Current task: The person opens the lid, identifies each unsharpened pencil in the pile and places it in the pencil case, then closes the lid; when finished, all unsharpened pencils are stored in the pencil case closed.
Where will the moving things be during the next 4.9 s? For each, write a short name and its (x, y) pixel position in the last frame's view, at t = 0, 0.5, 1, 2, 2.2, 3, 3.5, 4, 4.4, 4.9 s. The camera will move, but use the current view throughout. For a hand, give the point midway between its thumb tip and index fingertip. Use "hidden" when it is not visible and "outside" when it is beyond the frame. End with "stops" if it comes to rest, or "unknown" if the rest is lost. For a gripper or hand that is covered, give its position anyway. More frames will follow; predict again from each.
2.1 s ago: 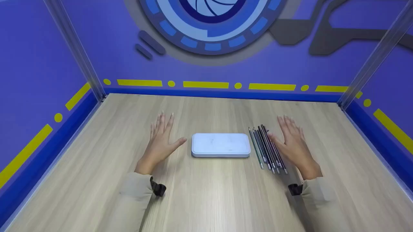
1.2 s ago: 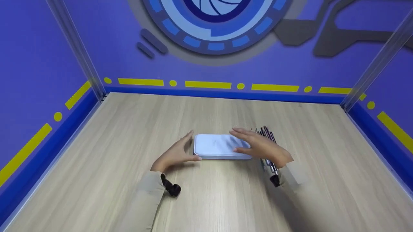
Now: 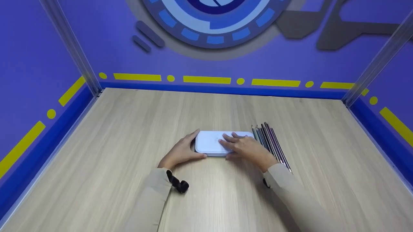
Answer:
right hand: (225, 151) (225, 151) (225, 150) (236, 141) (240, 139) (246, 134) (247, 128) (250, 124) (256, 118) (262, 111)

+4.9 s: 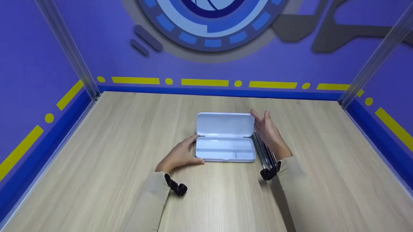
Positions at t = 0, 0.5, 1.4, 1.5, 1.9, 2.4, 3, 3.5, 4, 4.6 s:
right hand: (260, 113) (256, 112) (252, 114) (253, 113) (255, 116) (268, 126) (277, 144) (279, 151) stops

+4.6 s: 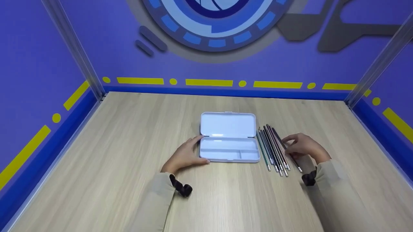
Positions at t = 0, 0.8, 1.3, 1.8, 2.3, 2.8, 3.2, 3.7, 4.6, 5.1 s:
dark purple pencil: (287, 150) (282, 142) (270, 131) (253, 132) (238, 131) (231, 135) (229, 138) (227, 141) stops
right hand: (285, 150) (283, 142) (273, 135) (257, 136) (243, 135) (236, 138) (234, 141) (234, 141) (247, 138) (262, 138)

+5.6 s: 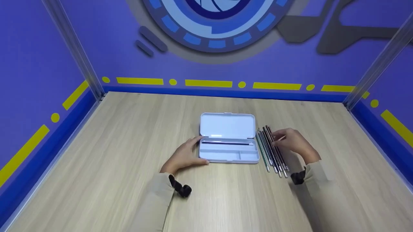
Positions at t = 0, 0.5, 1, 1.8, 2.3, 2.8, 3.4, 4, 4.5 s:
red pencil: (278, 150) (278, 150) (280, 149) (282, 148) (282, 147) (278, 141) (267, 133) (255, 132) (243, 132)
right hand: (274, 142) (279, 146) (279, 149) (281, 149) (282, 147) (281, 144) (270, 139) (260, 137) (248, 137)

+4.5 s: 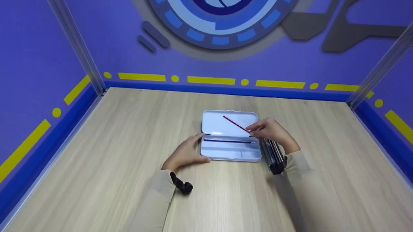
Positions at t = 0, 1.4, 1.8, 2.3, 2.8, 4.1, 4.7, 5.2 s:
red pencil: (245, 130) (228, 138) (229, 143) stops
right hand: (250, 135) (237, 143) (238, 142) (244, 141) (256, 140) (279, 146) stops

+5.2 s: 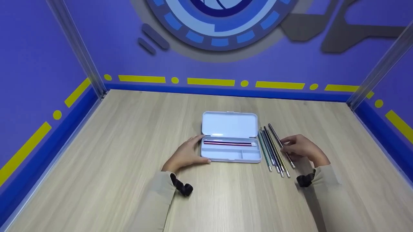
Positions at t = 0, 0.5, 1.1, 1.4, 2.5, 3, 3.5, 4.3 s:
dark purple pencil: (282, 146) (279, 141) (271, 134) (265, 131) (238, 128) (233, 135) (228, 141) (229, 141)
right hand: (282, 148) (281, 145) (274, 138) (269, 136) (245, 135) (240, 140) (239, 143) (245, 143)

